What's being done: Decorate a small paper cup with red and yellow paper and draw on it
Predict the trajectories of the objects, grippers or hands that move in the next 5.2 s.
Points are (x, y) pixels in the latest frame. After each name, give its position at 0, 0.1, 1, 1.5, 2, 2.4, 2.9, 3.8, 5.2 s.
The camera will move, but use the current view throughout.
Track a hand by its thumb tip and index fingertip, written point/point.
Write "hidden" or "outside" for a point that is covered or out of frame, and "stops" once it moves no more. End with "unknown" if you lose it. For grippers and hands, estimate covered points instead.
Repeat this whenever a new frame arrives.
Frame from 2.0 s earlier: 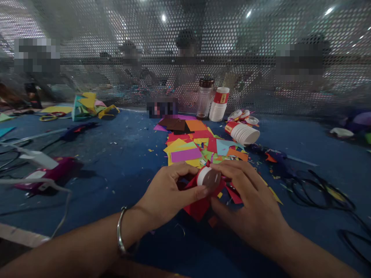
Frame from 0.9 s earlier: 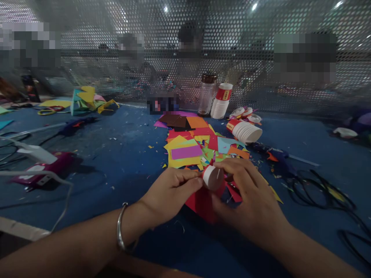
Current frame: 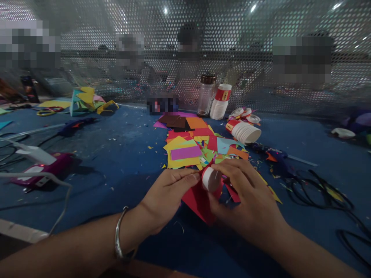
small white cup base with red paper: (206, 189) (206, 189) (206, 190) (207, 189) (207, 186) (208, 183) (211, 192) (205, 182) (216, 172)
left hand: (205, 175)/(206, 189) (206, 174)/(207, 189) (204, 177)/(204, 191) (205, 177)/(213, 187) (213, 190)/(214, 184) (205, 182)/(214, 169) (211, 186)/(219, 170) (199, 182)/(212, 155) (195, 185)/(212, 181)
right hand: (213, 187)/(211, 168) (213, 188)/(210, 168) (213, 188)/(210, 171) (214, 189)/(210, 169) (217, 186)/(212, 168) (223, 173)/(224, 159) (221, 175)/(222, 184) (228, 172)/(225, 177) (230, 173)/(232, 171)

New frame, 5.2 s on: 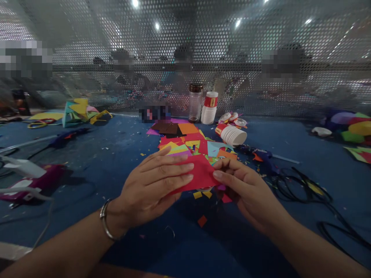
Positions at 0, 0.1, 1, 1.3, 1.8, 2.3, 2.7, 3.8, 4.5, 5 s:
small white cup base with red paper: (198, 173) (198, 176) (192, 173) (188, 175) (190, 182) (191, 186) (190, 186) (188, 176) stops
blue hot glue gun: (263, 158) (263, 158) (263, 158) (263, 158) (263, 158) (263, 158) (263, 158) (257, 156) (265, 153) (246, 147)
left hand: (179, 186)/(193, 181) (183, 192)/(192, 189) (179, 175)/(185, 161) (185, 181)/(186, 156) (187, 185)/(186, 151) (189, 185)/(186, 155) (187, 184)/(185, 158) (186, 178)/(182, 150) stops
right hand: (209, 172)/(214, 171) (208, 175)/(213, 172) (214, 169)/(212, 171) (208, 173)/(210, 180) (208, 177)/(215, 185) (206, 184)/(212, 190) (204, 188)/(213, 192) (256, 155)/(260, 158) (260, 156)/(270, 155) (250, 156)/(260, 149)

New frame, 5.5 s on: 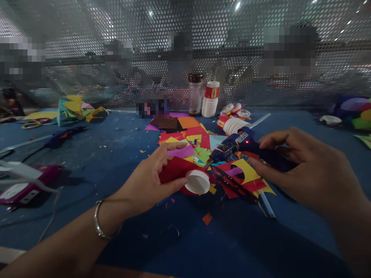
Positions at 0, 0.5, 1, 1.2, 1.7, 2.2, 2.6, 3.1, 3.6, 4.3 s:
small white cup base with red paper: (191, 178) (191, 182) (192, 182) (192, 181) (191, 181) (189, 177) (188, 174) (187, 172) (186, 170) (185, 169)
left hand: (191, 180)/(185, 149) (192, 183)/(186, 149) (193, 182)/(188, 150) (193, 182)/(187, 149) (194, 181)/(187, 148) (191, 178)/(185, 147) (191, 176)/(184, 145) (188, 174)/(182, 144) (186, 174)/(179, 143) (186, 171)/(178, 141)
right hand: (249, 155)/(261, 151) (248, 157)/(261, 158) (252, 156)/(266, 161) (252, 156)/(266, 161) (253, 156)/(269, 162) (256, 153)/(270, 159) (261, 152)/(274, 160) (257, 153)/(278, 161) (256, 154)/(278, 162) (258, 153)/(281, 163)

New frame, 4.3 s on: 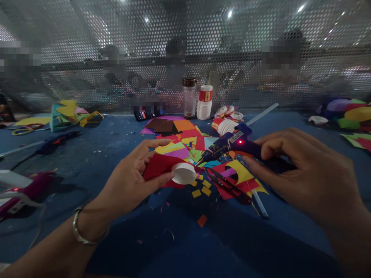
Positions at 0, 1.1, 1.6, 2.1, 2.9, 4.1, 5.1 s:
small white cup base with red paper: (177, 171) (180, 175) (181, 173) (182, 183) (183, 194) hidden (181, 189)
blue hot glue gun: (237, 144) (237, 144) (242, 138) (233, 140) (222, 151) (225, 149) (227, 148)
left hand: (178, 174)/(170, 144) (180, 177)/(174, 146) (176, 178)/(169, 145) (182, 185)/(179, 153) (185, 196)/(179, 147) unknown
right hand: (245, 154)/(267, 162) (246, 154)/(267, 163) (248, 149)/(264, 152) (246, 152)/(263, 152) (234, 162)/(254, 169) (242, 160)/(259, 170) (243, 160)/(260, 171)

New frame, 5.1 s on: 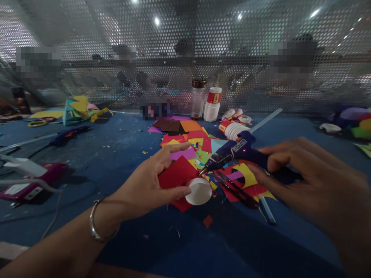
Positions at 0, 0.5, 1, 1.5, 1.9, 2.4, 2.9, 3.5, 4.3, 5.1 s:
small white cup base with red paper: (192, 188) (191, 183) (195, 178) (196, 177) (199, 178) (202, 178) (205, 187) (202, 189) (193, 176) (193, 179)
blue hot glue gun: (239, 150) (244, 147) (267, 139) (274, 144) (265, 147) (265, 153) stops
red-handled scissors: (236, 190) (236, 190) (236, 190) (236, 190) (236, 190) (236, 190) (236, 190) (236, 190) (236, 190) (228, 186)
left hand: (195, 189)/(191, 147) (194, 182)/(187, 146) (195, 178)/(185, 149) (198, 183)/(189, 160) (200, 183)/(189, 163) (202, 186)/(189, 167) (205, 195)/(196, 184) (202, 190)/(201, 185) (195, 171)/(191, 167) (195, 176)/(193, 172)
right hand: (256, 163)/(273, 174) (252, 159)/(276, 169) (269, 142)/(291, 150) (272, 142)/(294, 153) (260, 141)/(275, 149) (216, 177)/(218, 177) (213, 183)/(219, 187) (210, 187)/(217, 188) (246, 167)/(253, 174) (233, 191)/(239, 193)

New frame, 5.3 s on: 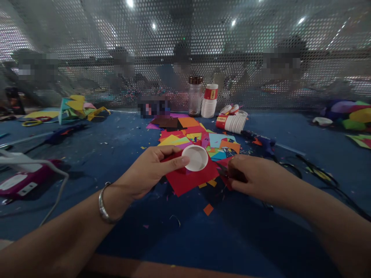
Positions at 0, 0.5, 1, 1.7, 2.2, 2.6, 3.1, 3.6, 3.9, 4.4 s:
small white cup base with red paper: (193, 164) (196, 166) (199, 169) (199, 168) (199, 170) (200, 174) (200, 173) (201, 172) (202, 171) (199, 167)
red-handled scissors: (227, 174) (239, 155) (237, 155) (236, 159) (235, 165) (229, 169) (230, 171) (235, 164) (238, 155) (245, 144)
left hand: (193, 159)/(191, 161) (198, 165)/(196, 161) (202, 169)/(200, 161) (203, 168)/(200, 162) (200, 171)/(197, 164) (201, 175)/(201, 168) (201, 175)/(199, 167) (201, 174)/(200, 166) (205, 173)/(198, 167) (203, 172)/(194, 165)
right hand: (233, 181)/(236, 181) (234, 163)/(241, 167) (232, 163)/(225, 155) (230, 164)/(216, 154) (230, 173)/(210, 159) (229, 179)/(208, 164) (227, 177)/(208, 166) (228, 171)/(212, 160) (232, 162)/(219, 158) (230, 149)/(227, 144)

